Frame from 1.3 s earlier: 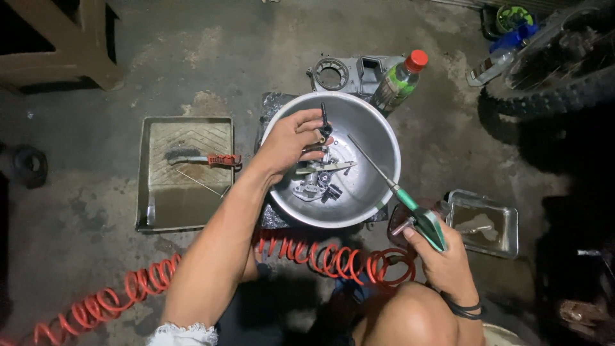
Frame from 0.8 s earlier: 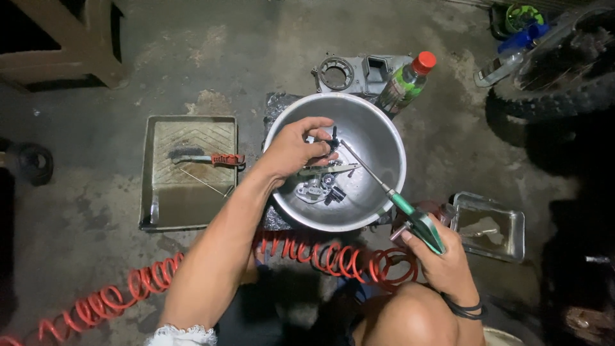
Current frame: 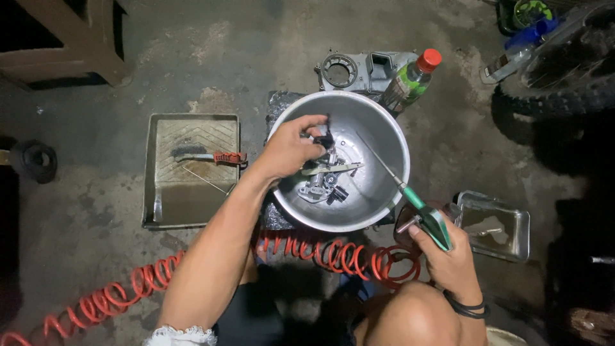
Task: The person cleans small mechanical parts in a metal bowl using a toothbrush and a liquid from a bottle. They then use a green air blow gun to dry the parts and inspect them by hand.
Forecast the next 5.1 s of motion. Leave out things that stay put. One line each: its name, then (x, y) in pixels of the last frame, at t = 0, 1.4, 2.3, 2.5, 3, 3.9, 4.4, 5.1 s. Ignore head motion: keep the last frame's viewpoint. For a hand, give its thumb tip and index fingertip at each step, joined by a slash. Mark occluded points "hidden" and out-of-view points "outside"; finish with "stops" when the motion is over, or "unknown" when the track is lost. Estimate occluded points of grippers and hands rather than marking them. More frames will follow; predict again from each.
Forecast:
green air blow gun: (423, 210) (426, 208) (403, 215) (411, 211) (401, 218) (405, 213) (408, 213) (413, 213)
black plastic fitting with brass inserts: (324, 140) (298, 122) (278, 118) (284, 120) (287, 122) hidden hidden hidden
silver metal throttle body: (317, 173) (317, 173) (317, 173) (317, 173) (317, 173) (320, 170) (320, 169) (326, 141)
left hand: (319, 154)/(327, 120) (305, 132)/(305, 121) (285, 125)/(283, 117) (290, 127)/(288, 120) (292, 129)/(291, 121) (319, 166)/(322, 141) (310, 159)/(327, 138) (310, 129)/(321, 120)
right hand: (413, 232)/(414, 229) (417, 232)/(417, 229) (402, 239)/(400, 234) (409, 235)/(412, 234) (403, 242)/(405, 240) (405, 238)/(412, 238) stops

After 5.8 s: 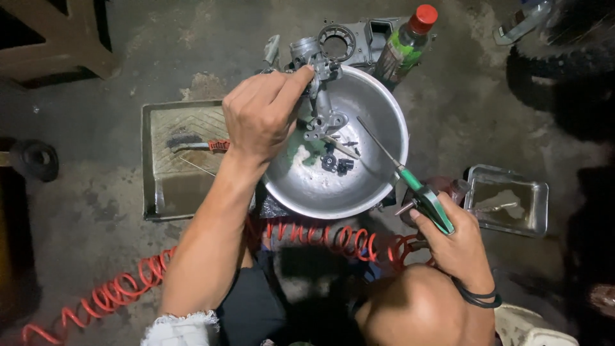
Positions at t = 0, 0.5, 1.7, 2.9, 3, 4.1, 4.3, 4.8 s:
green air blow gun: (421, 192) (425, 190) (421, 197) (415, 199) (416, 199) (409, 200) (416, 198) (416, 198)
black plastic fitting with brass inserts: hidden hidden (329, 125) (322, 124) (324, 122) (323, 112) (318, 108) (323, 118)
silver metal throttle body: (315, 85) (305, 152) (325, 163) stops
left hand: (305, 79)/(308, 67) (293, 122)/(293, 127) (326, 130)/(336, 119) (314, 127)/(329, 115) (314, 124)/(328, 113) (322, 98)/(329, 121) (318, 98)/(331, 109) (323, 104)/(332, 106)
right hand: (415, 218)/(422, 216) (418, 215)/(422, 212) (416, 221)/(415, 215) (412, 223)/(412, 219) (412, 222)/(415, 220) (407, 223)/(408, 221) (412, 223)/(413, 216) (412, 222)/(410, 209)

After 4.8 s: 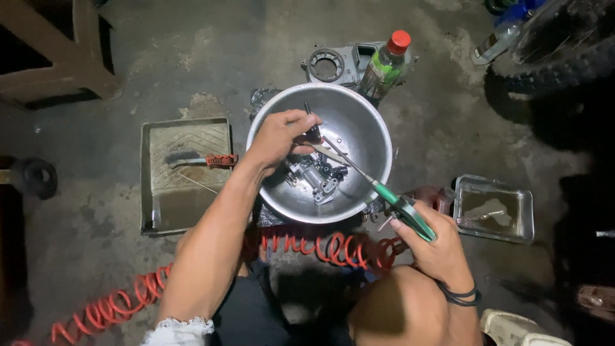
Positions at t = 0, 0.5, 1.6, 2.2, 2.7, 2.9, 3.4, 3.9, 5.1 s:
black plastic fitting with brass inserts: (312, 133) (314, 136) (308, 137) (315, 136) (316, 134) (320, 137) (314, 125) (313, 126) (302, 117)
left hand: (312, 120)/(320, 122) (317, 114)/(314, 125) (313, 116)/(304, 126) (334, 135)/(329, 128) (334, 134)/(329, 123) (331, 125)/(331, 120) (315, 114)/(322, 112) (314, 115)/(320, 113) (319, 120)/(315, 116)
right hand: (398, 228)/(396, 216) (397, 227)/(396, 216) (392, 225)/(399, 226) (390, 218)/(399, 224) (395, 219)/(398, 220) (394, 219)/(398, 220) (397, 226)/(398, 221) (398, 222)/(404, 223) (396, 229)/(396, 213)

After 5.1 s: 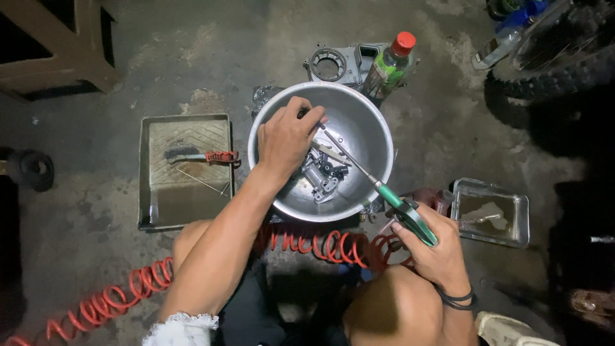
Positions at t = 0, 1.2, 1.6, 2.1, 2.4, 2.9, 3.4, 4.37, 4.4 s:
green air blow gun: (402, 207) (401, 206) (400, 205) (406, 206) (429, 221) (479, 242) (460, 249) (380, 199) (379, 198)
red coiled air hose: (290, 242) (290, 243) (291, 244) (291, 245) (293, 243) (298, 246) (305, 246) (220, 243) (220, 244)
black plastic fitting with brass inserts: (306, 114) (307, 116) (307, 115) (309, 125) (320, 133) (335, 162) (360, 173) (326, 167) (326, 168)
left hand: (323, 118)/(319, 115) (311, 116)/(315, 114) (310, 119)/(315, 113) (321, 123)/(319, 116) (318, 111)/(331, 125) (332, 131)/(349, 152) (363, 146)/(375, 164) (325, 150)/(330, 159) (324, 152)/(330, 161)
right hand: (397, 228)/(397, 213) (398, 228)/(397, 219) (396, 227)/(396, 222) (399, 228)/(399, 212) (422, 246)/(421, 216) (468, 260)/(462, 259) (455, 266)/(442, 245) (393, 188)/(377, 194) (391, 187)/(374, 194)

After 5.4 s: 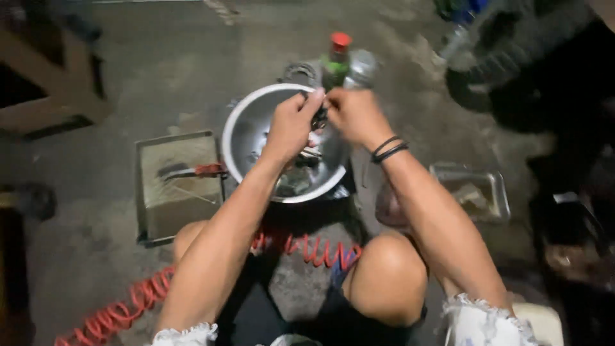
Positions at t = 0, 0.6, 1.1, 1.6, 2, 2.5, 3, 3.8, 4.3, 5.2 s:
black plastic fitting with brass inserts: (318, 115) (294, 132) (309, 135) hidden hidden hidden (315, 135) (320, 142) (321, 148) (318, 150)
white toothbrush: (340, 137) (340, 137) (329, 134) (318, 131) (324, 124) stops
small black rubber seal: hidden hidden hidden hidden hidden hidden (339, 139) (349, 138) (353, 145) (348, 143)
left hand: (324, 92)/(322, 112) (298, 105)/(303, 127) (315, 112)/(315, 130) (321, 165)/(318, 168) (319, 167)/(320, 172) (325, 169)/(323, 164) (335, 132)/(333, 127) (352, 144)/(346, 128) (358, 152)/(351, 136) (342, 145)/(348, 143)
right hand: (330, 112)/(330, 108) (361, 124)/(361, 132) (359, 129)/(353, 130) (360, 125)/(357, 127) (360, 126)/(357, 129) (364, 123)/(360, 120) (343, 143)/(343, 135) (356, 137)/(356, 132) (358, 146)/(355, 141) (355, 148)/(354, 139)

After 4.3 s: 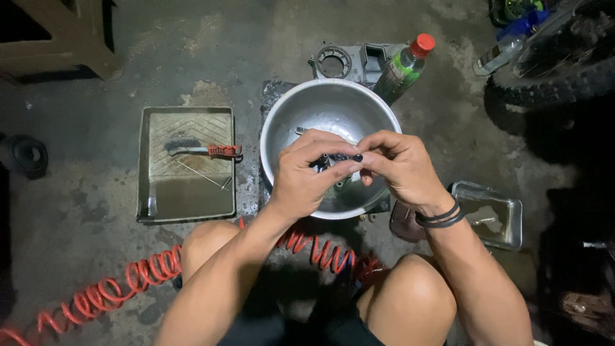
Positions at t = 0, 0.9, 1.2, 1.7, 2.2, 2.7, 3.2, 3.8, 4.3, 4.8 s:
black plastic fitting with brass inserts: (324, 161) (320, 162) (318, 164) (320, 173) (320, 174) (318, 166) (320, 167) (316, 172) (328, 190) (330, 190)
small black rubber seal: (357, 158) (352, 157) (354, 160) (359, 166) (358, 165) (353, 164) (357, 164) (369, 149) (377, 147) (366, 151)
left hand: (363, 166)/(356, 150) (346, 158)/(352, 155) (347, 158)/(352, 159) (350, 168)/(356, 158) (363, 174)/(357, 155) (356, 173)/(347, 158) (353, 171)/(351, 156) (314, 141)/(334, 137) (319, 159)/(335, 163) (321, 157)/(330, 166)
right hand: (362, 157)/(359, 152) (360, 163)/(360, 154) (362, 161)/(361, 158) (367, 165)/(368, 164) (365, 165)/(368, 162) (363, 160)/(355, 162) (366, 165)/(362, 165) (374, 148)/(370, 144) (382, 144)/(385, 142) (363, 148)/(362, 140)

